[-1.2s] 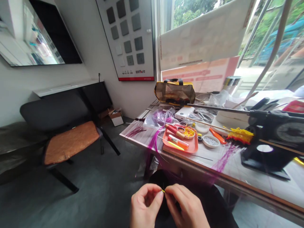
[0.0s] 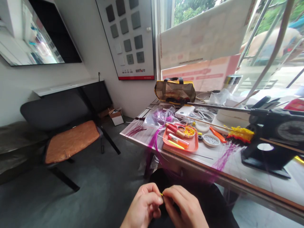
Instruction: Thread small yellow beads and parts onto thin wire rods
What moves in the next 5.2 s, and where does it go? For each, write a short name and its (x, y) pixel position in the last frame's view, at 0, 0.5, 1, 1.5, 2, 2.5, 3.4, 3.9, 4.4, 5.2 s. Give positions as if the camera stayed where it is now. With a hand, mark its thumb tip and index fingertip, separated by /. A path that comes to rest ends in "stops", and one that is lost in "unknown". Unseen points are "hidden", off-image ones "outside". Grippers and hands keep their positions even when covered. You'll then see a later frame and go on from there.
thin wire with yellow piece: (161, 194) (162, 194) (159, 201) (161, 197) (161, 195) (160, 194) (164, 185) (166, 195) (163, 193) (163, 197)
left hand: (160, 200)/(157, 197) (161, 192)/(158, 192) (157, 198)/(158, 206) (159, 187)/(159, 199) (159, 194)/(159, 207) (157, 196)/(159, 206) (169, 194)/(166, 203) (168, 204)/(168, 216) (156, 188)/(159, 203) (163, 188)/(161, 205)
right hand: (167, 195)/(163, 202) (166, 197)/(162, 202) (165, 199)/(160, 209) (163, 200)/(162, 205) (162, 198)/(161, 206) (162, 194)/(161, 205) (164, 189)/(164, 203) (165, 193)/(163, 202) (167, 197)/(161, 194) (164, 200)/(165, 208)

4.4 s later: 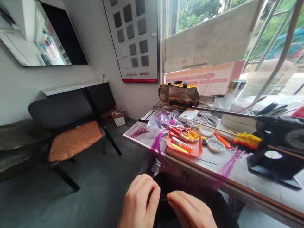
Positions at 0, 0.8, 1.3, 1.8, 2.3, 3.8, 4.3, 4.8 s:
thin wire with yellow piece: (167, 199) (166, 203) (166, 204) (167, 204) (167, 205) (169, 204) (169, 204) (170, 209)
left hand: (160, 193)/(162, 209) (166, 193)/(164, 211) (167, 194)/(163, 212) (164, 201)/(167, 214) (167, 196)/(162, 213) (169, 192)/(165, 210) (171, 194)/(165, 210) (165, 203)/(170, 216)
right hand: (171, 203)/(165, 200) (168, 206)/(168, 214) (169, 207)/(167, 208) (168, 208)/(170, 213) (169, 207)/(165, 212) (170, 204)/(171, 211) (172, 207)/(167, 210) (169, 211)/(174, 215)

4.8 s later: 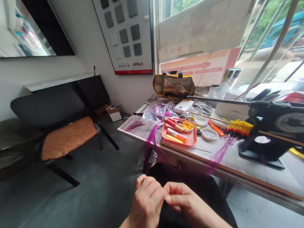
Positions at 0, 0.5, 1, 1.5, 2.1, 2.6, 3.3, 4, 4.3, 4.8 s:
thin wire with yellow piece: (165, 196) (163, 190) (164, 192) (164, 193) (164, 191) (163, 177) (165, 179) (166, 183) (158, 175) (156, 176)
needle tool with yellow-green handle: (173, 139) (173, 139) (173, 139) (173, 139) (173, 139) (176, 152) (182, 179) (182, 185) (167, 186) (167, 185)
left hand: (160, 191)/(164, 202) (163, 183)/(161, 198) (164, 184)/(162, 200) (163, 182)/(161, 199) (164, 182)/(163, 197) (155, 170)/(155, 186) (158, 175)/(164, 187) (161, 184)/(164, 192) (155, 179)/(157, 184) (154, 178)/(157, 183)
right hand: (163, 198)/(169, 201) (166, 191)/(165, 197) (167, 194)/(167, 202) (167, 193)/(166, 198) (166, 195)/(165, 199) (170, 133)/(170, 137) (170, 178)/(168, 184) (173, 182)/(170, 184) (174, 192)/(165, 186) (173, 193)/(164, 188)

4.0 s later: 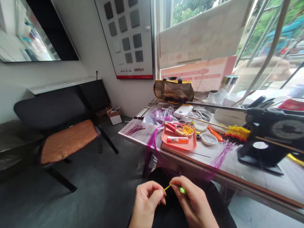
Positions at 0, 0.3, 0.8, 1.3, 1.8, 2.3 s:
thin wire with yellow piece: (167, 188) (159, 180) (157, 180) (170, 194) (177, 185) hidden
needle tool with yellow-green handle: (182, 190) (167, 191) (167, 191) (177, 185) (186, 178) (194, 185)
wooden tool with red handle: (174, 129) (174, 129) (174, 129) (174, 129) (175, 129) (177, 220)
left hand: (162, 189)/(165, 197) (156, 183)/(158, 189) (155, 183)/(157, 188) (166, 181)/(168, 180) (170, 130)/(174, 130) outside/(184, 226)
right hand: (174, 187)/(171, 189) (175, 198)/(166, 191) (174, 198)/(164, 193) (176, 188)/(170, 199) (189, 180)/(183, 190) (185, 185)/(192, 193)

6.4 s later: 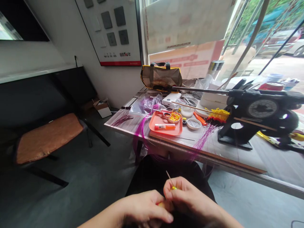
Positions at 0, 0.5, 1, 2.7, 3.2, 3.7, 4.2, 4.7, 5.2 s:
thin wire with yellow piece: hidden hidden (172, 209) hidden (168, 168) (146, 155) (144, 159) (143, 168) (143, 172)
needle tool with yellow-green handle: (173, 187) (161, 179) (165, 183) (170, 164) (171, 152) (169, 141) (167, 132) stops
wooden tool with red handle: (162, 205) (166, 214) outside (160, 120) (151, 119) stops
pink-handled scissors: (165, 115) (165, 115) (165, 115) (165, 115) (165, 115) (165, 115) (162, 114) (163, 110) (150, 157)
left hand: outside/(160, 216) outside/(163, 222) outside (159, 120)/(164, 116) (171, 170)/(169, 175) (139, 154)/(137, 160) (137, 152)/(136, 157) (137, 155)/(136, 164) (139, 164)/(138, 180)
right hand: (167, 197)/(170, 201) (160, 180)/(167, 194) (162, 184)/(169, 201) (172, 165)/(172, 177) (170, 155)/(169, 161) (162, 126)/(156, 127) (160, 111)/(161, 108) (161, 112)/(163, 110) (141, 161)/(148, 155)

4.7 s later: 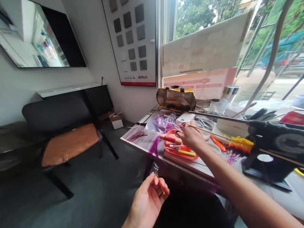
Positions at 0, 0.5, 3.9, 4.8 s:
thin wire with yellow piece: (161, 189) (164, 194) hidden (156, 193)
pink-handled scissors: (181, 129) (173, 180) (167, 209) (176, 140)
left hand: (155, 173)/(155, 183) (159, 185)/(158, 202) (142, 196)/(138, 215) (157, 193)/(157, 208)
right hand: (178, 131)/(180, 129) (163, 182)/(168, 176) (165, 214)/(173, 209) (180, 145)/(178, 149)

